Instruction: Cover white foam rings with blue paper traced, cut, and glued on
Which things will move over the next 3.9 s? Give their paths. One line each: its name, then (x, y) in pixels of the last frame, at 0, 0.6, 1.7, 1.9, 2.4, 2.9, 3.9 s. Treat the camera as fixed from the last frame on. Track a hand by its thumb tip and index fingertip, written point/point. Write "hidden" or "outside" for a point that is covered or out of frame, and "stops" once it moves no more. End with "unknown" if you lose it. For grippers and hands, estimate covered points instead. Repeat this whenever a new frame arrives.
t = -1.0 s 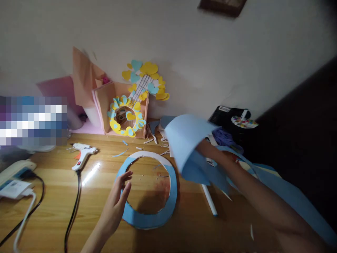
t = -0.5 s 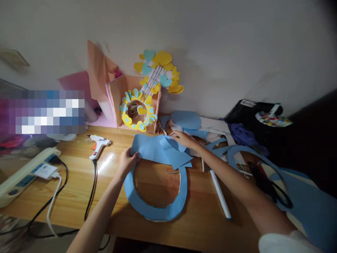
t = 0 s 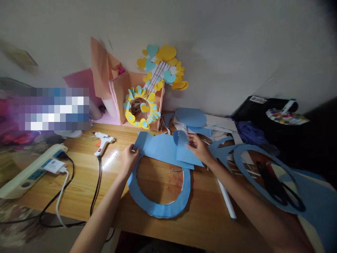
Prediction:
blue paper sheet: (161, 148) (163, 150) (191, 155) (179, 168) (168, 170) (158, 165) (175, 180)
black scissors: (278, 188) (278, 188) (278, 188) (278, 188) (278, 188) (278, 188) (281, 177)
left hand: (140, 148)/(137, 151) (140, 153)/(136, 157) (162, 198)/(154, 168) (151, 178)/(151, 178) (144, 177)/(142, 177) (132, 179)/(130, 176) (174, 146)/(167, 151)
right hand: (187, 144)/(185, 136) (186, 175)/(184, 161) (210, 138)/(208, 137) (196, 144)/(195, 143) (199, 173)/(202, 178) (214, 170)/(214, 172) (268, 166)/(264, 166)

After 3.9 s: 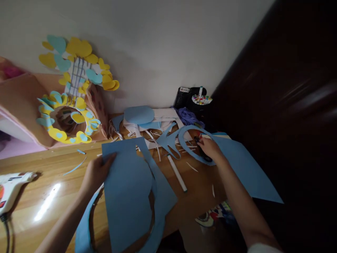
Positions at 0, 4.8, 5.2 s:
blue paper sheet: (126, 193) (89, 226) (97, 220)
black scissors: (203, 148) (186, 139) (192, 143)
left hand: (118, 156)/(115, 164) (69, 208)/(72, 207) (76, 205)/(79, 203)
right hand: (198, 142)/(197, 142) (184, 141)/(187, 140) (190, 147)/(193, 147)

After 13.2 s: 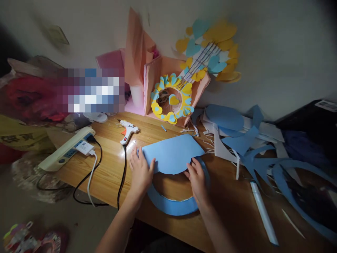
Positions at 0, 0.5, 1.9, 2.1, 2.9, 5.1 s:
blue paper sheet: (173, 154) (170, 150) (196, 169) (191, 174) stops
foam ring partly covered in blue: (176, 181) (176, 181) hidden (185, 205) (196, 197) (204, 198)
right hand: (188, 163)/(190, 158) (185, 148)/(184, 142) (197, 176)/(202, 161) (256, 191)/(228, 174) (224, 183)/(226, 174) unknown

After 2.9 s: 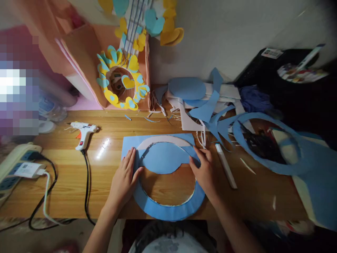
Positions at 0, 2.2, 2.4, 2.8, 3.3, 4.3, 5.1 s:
foam ring partly covered in blue: (167, 177) (161, 183) (163, 181) (167, 179) stops
white marker with blue end: (226, 166) hidden (233, 140) (140, 131) (136, 133) (138, 129) (157, 123)
small marker cap: hidden (149, 212) (134, 184) hidden hidden hidden hidden
left hand: (141, 168)/(136, 150) (157, 210)/(156, 218) (139, 186)/(139, 187) (148, 176)/(144, 178) (147, 175)/(144, 178) (147, 173)/(144, 178) (146, 172)/(145, 176)

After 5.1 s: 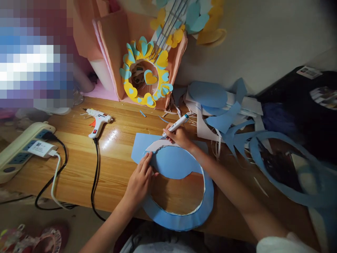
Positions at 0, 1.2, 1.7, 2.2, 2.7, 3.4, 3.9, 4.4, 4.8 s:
white marker with blue end: (176, 124) (207, 138) (217, 142) (224, 146) (229, 149) (233, 153) (243, 163) (235, 176) (250, 166)
right hand: (164, 130)/(167, 134) (192, 137)/(192, 140) (200, 140)/(200, 143) (206, 143)/(206, 146) (211, 146)/(210, 149) (215, 150)/(214, 153) (218, 151)/(219, 150) (210, 159)/(211, 156) (219, 152)/(220, 154)

